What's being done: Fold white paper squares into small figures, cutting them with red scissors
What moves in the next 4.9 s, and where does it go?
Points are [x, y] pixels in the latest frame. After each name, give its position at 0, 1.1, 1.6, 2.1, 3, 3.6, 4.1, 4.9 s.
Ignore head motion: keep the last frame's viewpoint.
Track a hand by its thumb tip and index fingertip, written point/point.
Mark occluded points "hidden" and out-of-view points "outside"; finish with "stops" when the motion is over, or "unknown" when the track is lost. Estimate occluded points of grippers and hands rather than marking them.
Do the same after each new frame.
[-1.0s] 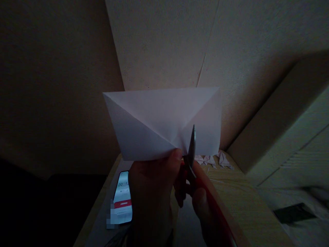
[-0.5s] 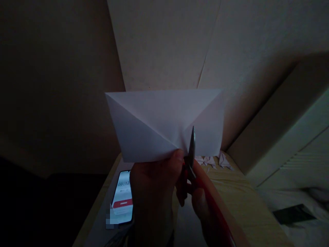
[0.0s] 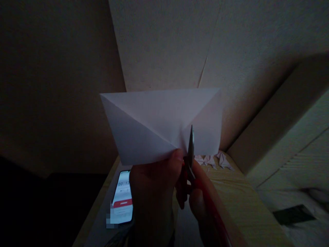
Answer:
white creased paper sheet: [161, 126] [162, 126] [161, 127] [161, 128] [161, 131] stops
left hand: [181, 148]/[179, 160] [183, 146]/[177, 164] [186, 145]/[179, 156] [182, 148]/[180, 154] [182, 150]/[178, 151] [186, 150]/[177, 151] [183, 149]/[174, 150] [185, 149]/[174, 149]

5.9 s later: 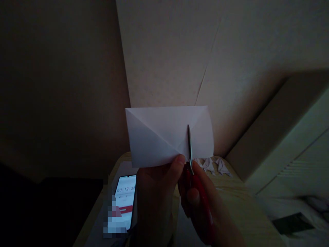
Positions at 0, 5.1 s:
white creased paper sheet: [167, 136] [168, 177]
left hand: [189, 155]/[175, 149] [167, 160]/[166, 161]

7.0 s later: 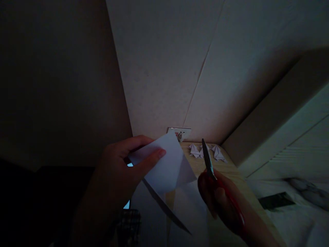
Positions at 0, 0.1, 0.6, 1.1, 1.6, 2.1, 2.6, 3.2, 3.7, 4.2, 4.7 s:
white creased paper sheet: [167, 168] [165, 166] [163, 157] [175, 156] [178, 148] [182, 152] [185, 149] [186, 145] [186, 151] [184, 161] [195, 143]
red-handled scissors: [214, 180] [210, 180] [195, 184] [212, 192] stops
left hand: [166, 149]/[164, 155] [162, 148]/[161, 154] [150, 138]/[151, 144] [160, 139]/[164, 147] [176, 148]/[169, 145] [181, 156]/[175, 149] [173, 149]/[165, 145] [191, 145]/[177, 136] [191, 147]/[181, 144] [171, 140]/[167, 152] [187, 167]/[187, 121]
right hand: [210, 184]/[206, 194] [196, 182]/[205, 189] [198, 188]/[195, 186] [177, 191]/[174, 163] [198, 153]/[204, 160] [199, 153]/[201, 155] [203, 150]/[209, 157] [203, 159]/[215, 172] [194, 168]/[207, 180] [197, 172]/[206, 185] [204, 156]/[209, 171]

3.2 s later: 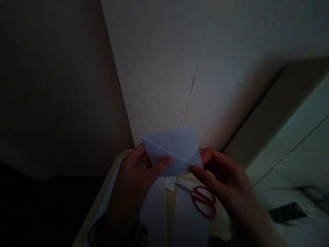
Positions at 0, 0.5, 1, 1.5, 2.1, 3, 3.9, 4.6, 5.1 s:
white creased paper sheet: [173, 152] [173, 158] [172, 167] [182, 150] [187, 155] [184, 157] [170, 163] [177, 185] [180, 183]
left hand: [176, 153]/[166, 145] [177, 154]/[170, 151] [159, 148]/[156, 160] [177, 173]/[173, 132] [173, 166]/[165, 140] [158, 147]/[164, 156] [158, 143]/[154, 135] [174, 166]/[162, 138] [175, 159]/[168, 145]
right hand: [188, 165]/[199, 177] [180, 173]/[193, 185] [183, 177]/[193, 190] [190, 163]/[196, 176] [201, 160]/[196, 162] [192, 166]/[196, 157] [181, 163]/[178, 146] [190, 158]/[184, 154] [194, 153]/[193, 150]

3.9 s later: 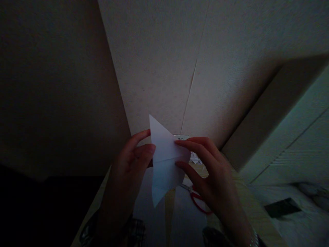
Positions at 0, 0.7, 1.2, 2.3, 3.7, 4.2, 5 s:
white creased paper sheet: [167, 160] [174, 180] [177, 178] [161, 151] [174, 158] [178, 163] [178, 163]
left hand: [156, 141]/[152, 133] [171, 162]/[160, 136] [172, 156]/[166, 142] [152, 144]/[143, 137] [166, 150]/[164, 153] [174, 153]/[167, 153] [172, 149]/[169, 148]
right hand: [178, 160]/[175, 143] [187, 155]/[181, 151] [190, 150]/[189, 147] [185, 167]/[184, 151] [214, 149]/[212, 139] [198, 147]/[202, 149] [196, 152]/[188, 152]

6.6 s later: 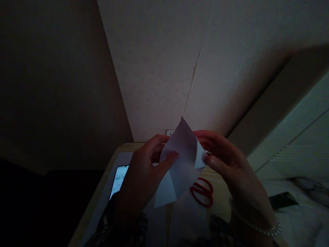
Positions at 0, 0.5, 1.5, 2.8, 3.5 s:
white creased paper sheet: [180, 161] [188, 164] [190, 163] [196, 164] [195, 165]
left hand: [181, 153]/[175, 146] [190, 156]/[186, 151] [185, 150]/[189, 160] [195, 154]/[188, 157] [188, 155]/[188, 165]
right hand: [198, 153]/[195, 138] [187, 149]/[191, 142] [192, 146]/[192, 144] [196, 141]/[204, 151] [197, 141]/[202, 153]

